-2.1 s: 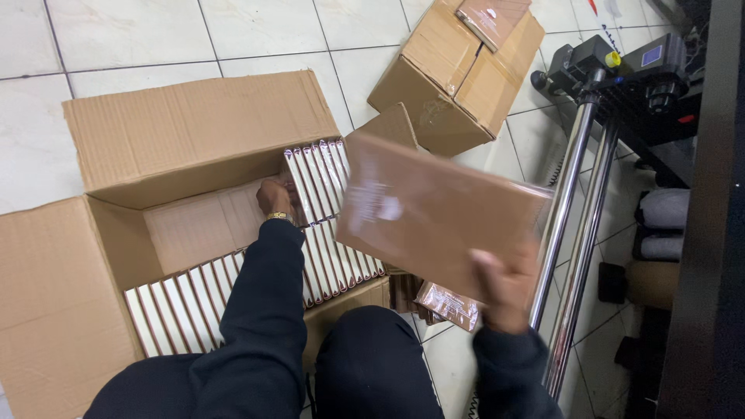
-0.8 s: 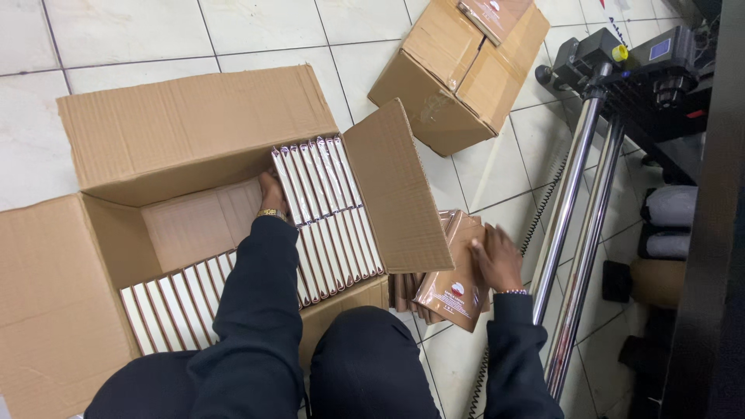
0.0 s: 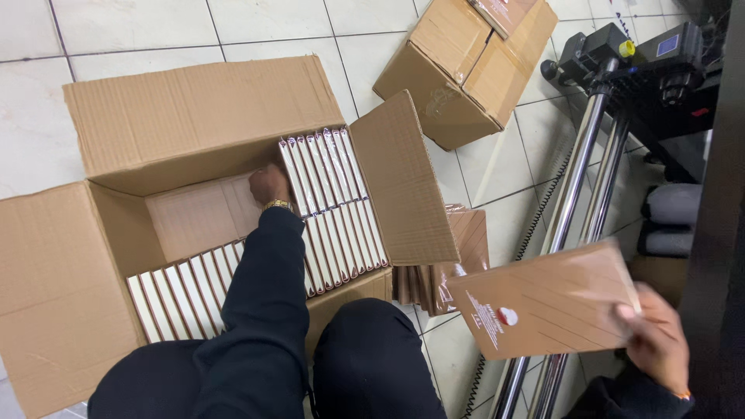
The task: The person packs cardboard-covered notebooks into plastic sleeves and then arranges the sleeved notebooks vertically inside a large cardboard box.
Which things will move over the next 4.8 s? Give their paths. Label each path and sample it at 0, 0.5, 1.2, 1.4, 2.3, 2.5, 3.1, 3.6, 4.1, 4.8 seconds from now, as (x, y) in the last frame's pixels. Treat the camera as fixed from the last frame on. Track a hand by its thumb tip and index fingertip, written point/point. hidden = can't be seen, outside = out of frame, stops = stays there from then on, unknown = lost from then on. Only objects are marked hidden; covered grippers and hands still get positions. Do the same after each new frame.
brown notebook in plastic sleeve: (545, 303) (319, 170) (283, 179) stops
brown notebook in plastic sleeve: (461, 258) (461, 258) (461, 258) (461, 258) (459, 296) (545, 281) (315, 188) (274, 180) stops
left hand: (272, 175)/(275, 178) (249, 159)/(279, 168) (259, 148)/(271, 166) (261, 149)/(272, 167) (265, 148)/(274, 167) (274, 158)/(280, 171) (245, 161)/(266, 174) (253, 159)/(265, 167) (259, 167)/(268, 176) (292, 145)/(266, 161)
right hand: (617, 310)/(616, 301) (356, 183)/(362, 183) (462, 229)/(457, 234) (475, 233)/(497, 229) (476, 300)/(469, 298) (537, 295)/(531, 277) (310, 221)/(309, 226) (330, 256)/(323, 243) (463, 242)/(482, 239) (462, 296)/(469, 313)

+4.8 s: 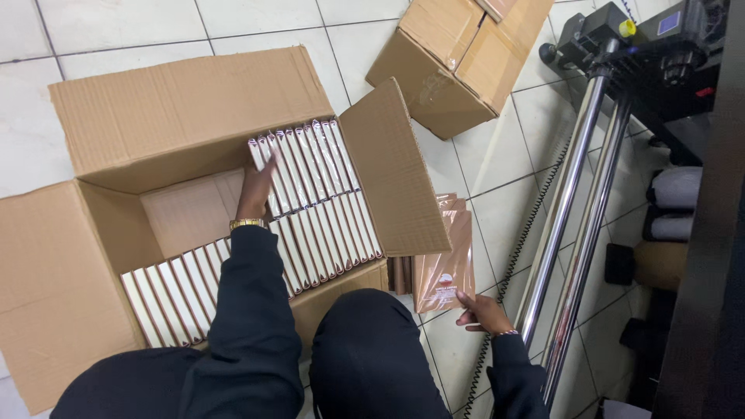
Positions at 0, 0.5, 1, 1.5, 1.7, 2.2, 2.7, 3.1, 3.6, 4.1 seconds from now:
brown notebook in plastic sleeve: (445, 261) (443, 265) (642, 244) (297, 154) (251, 154) (264, 155) (251, 181) stops
brown notebook in plastic sleeve: hidden hidden (438, 256) (438, 256) (438, 256) (438, 256) (438, 256) (438, 256) (442, 262) (515, 257)
left hand: (275, 144)/(253, 161) (269, 149)/(256, 153) (209, 161)/(248, 173) (208, 159)/(245, 171) (213, 156)/(235, 170) (228, 156)/(245, 164) (223, 154)/(244, 168) (219, 157)/(251, 172) (207, 161)/(248, 174) (260, 185)/(267, 201)
right hand: (455, 290)/(463, 307) (465, 292)/(453, 289) (600, 291)/(640, 292) (304, 190)/(308, 183) (254, 221)/(270, 191) (265, 191)/(284, 198) (266, 240)/(268, 202) (441, 245)/(438, 237) (439, 268)/(470, 266) (533, 284)/(532, 277)

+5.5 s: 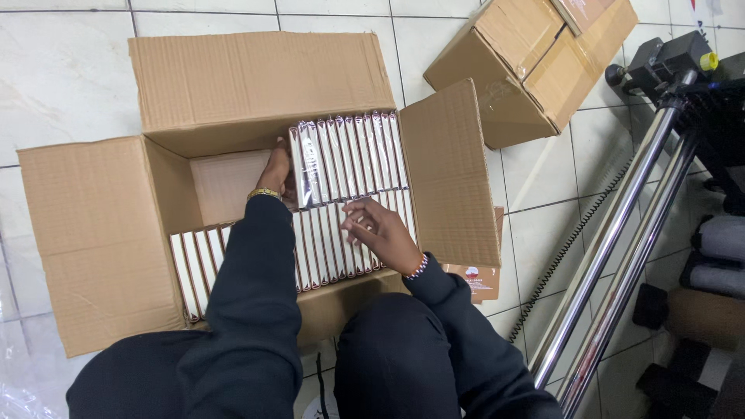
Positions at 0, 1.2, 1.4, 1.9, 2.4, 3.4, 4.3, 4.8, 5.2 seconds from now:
brown notebook in plastic sleeve: (296, 166) (286, 167) (281, 167) (279, 161) (286, 161) (301, 165) stops
left hand: (284, 136)/(289, 153) (274, 128)/(273, 141) (284, 141)/(274, 140) (294, 162)/(275, 138) (303, 190)/(277, 164) (305, 164)/(299, 163) (295, 137)/(306, 153) (291, 136)/(306, 147) (288, 135)/(302, 146)
right hand: (348, 227)/(344, 210) (309, 231)/(298, 194) (310, 227)/(296, 193) (302, 232)/(290, 209) (313, 227)/(302, 213) (321, 221)/(315, 217) (472, 277)/(502, 277) (473, 312)/(473, 329) (483, 298)/(496, 306)

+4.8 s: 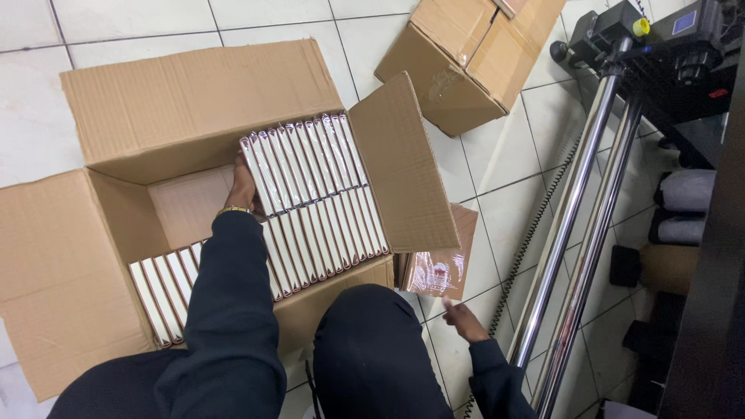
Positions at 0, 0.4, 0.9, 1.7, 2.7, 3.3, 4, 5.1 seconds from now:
brown notebook in plastic sleeve: (442, 258) (442, 256) (436, 259) (470, 265) (245, 171) stops
brown notebook in plastic sleeve: hidden hidden hidden (408, 280) hidden (432, 269) (492, 269) (246, 176)
left hand: (240, 144)/(261, 154) (241, 144)/(258, 153) (236, 140)/(257, 152) (237, 147)/(254, 159) (215, 155)/(242, 169) (226, 159)/(239, 171) (228, 150)/(249, 161) (207, 160)/(226, 161)
right hand: (447, 292)/(450, 308) (454, 277)/(469, 283) (454, 236)/(463, 201) (494, 258)/(509, 248) (268, 207)/(265, 165) (440, 241)/(467, 213) (535, 270)/(543, 272) (250, 224)/(257, 178)

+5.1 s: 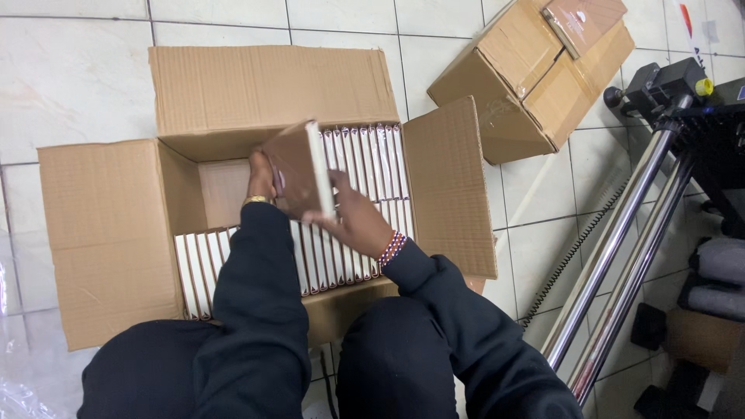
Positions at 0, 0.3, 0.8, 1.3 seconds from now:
left hand: (263, 151)/(278, 154) (261, 147)/(276, 162) (275, 154)/(289, 161) (286, 149)/(299, 160)
right hand: (308, 221)/(321, 178) (319, 250)/(318, 216) (511, 269)/(506, 264) (452, 276)/(492, 268)

